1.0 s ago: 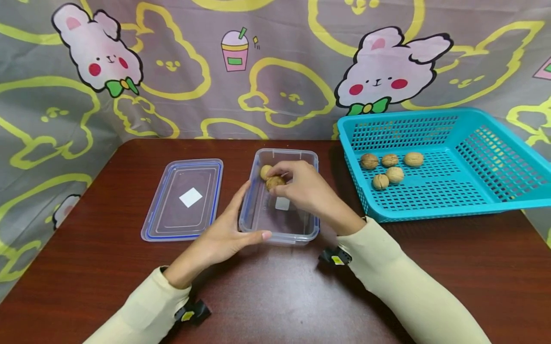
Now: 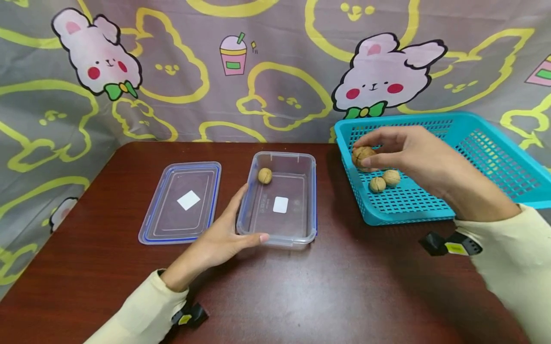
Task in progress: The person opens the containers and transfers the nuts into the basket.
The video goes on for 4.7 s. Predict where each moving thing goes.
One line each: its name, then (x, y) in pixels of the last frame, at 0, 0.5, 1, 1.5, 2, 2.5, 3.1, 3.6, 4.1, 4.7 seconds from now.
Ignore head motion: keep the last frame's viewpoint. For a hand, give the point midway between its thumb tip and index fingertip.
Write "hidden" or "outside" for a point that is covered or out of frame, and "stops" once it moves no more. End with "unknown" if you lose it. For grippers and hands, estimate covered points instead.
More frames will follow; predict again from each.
dark brown walnut: (363, 157) (400, 133) (411, 136) (410, 158) (410, 169) (409, 175) stops
right hand: (354, 154) (401, 129) (410, 133) (410, 154) (409, 167) (405, 174) (407, 169) (408, 156) (373, 142) (325, 137)

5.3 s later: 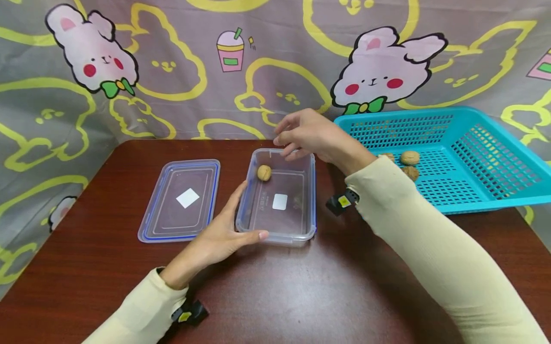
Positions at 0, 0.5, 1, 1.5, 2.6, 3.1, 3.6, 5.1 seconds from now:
light tan walnut: (263, 173) (263, 173) (263, 173) (262, 175) (268, 154) (293, 139) (355, 126) (430, 151)
right hand: (273, 139) (265, 149) (264, 161) (260, 167) (264, 150) (288, 131) (352, 117) (425, 150)

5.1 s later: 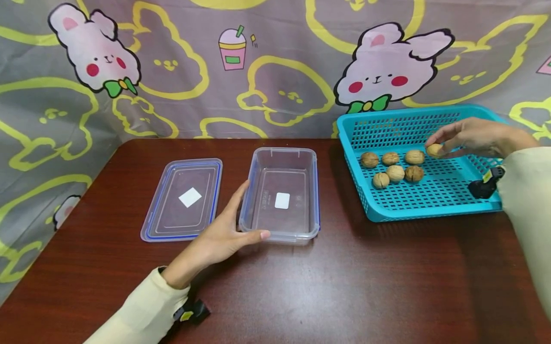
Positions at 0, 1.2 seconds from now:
light tan walnut: (435, 150) (434, 167)
right hand: (430, 149) (433, 164)

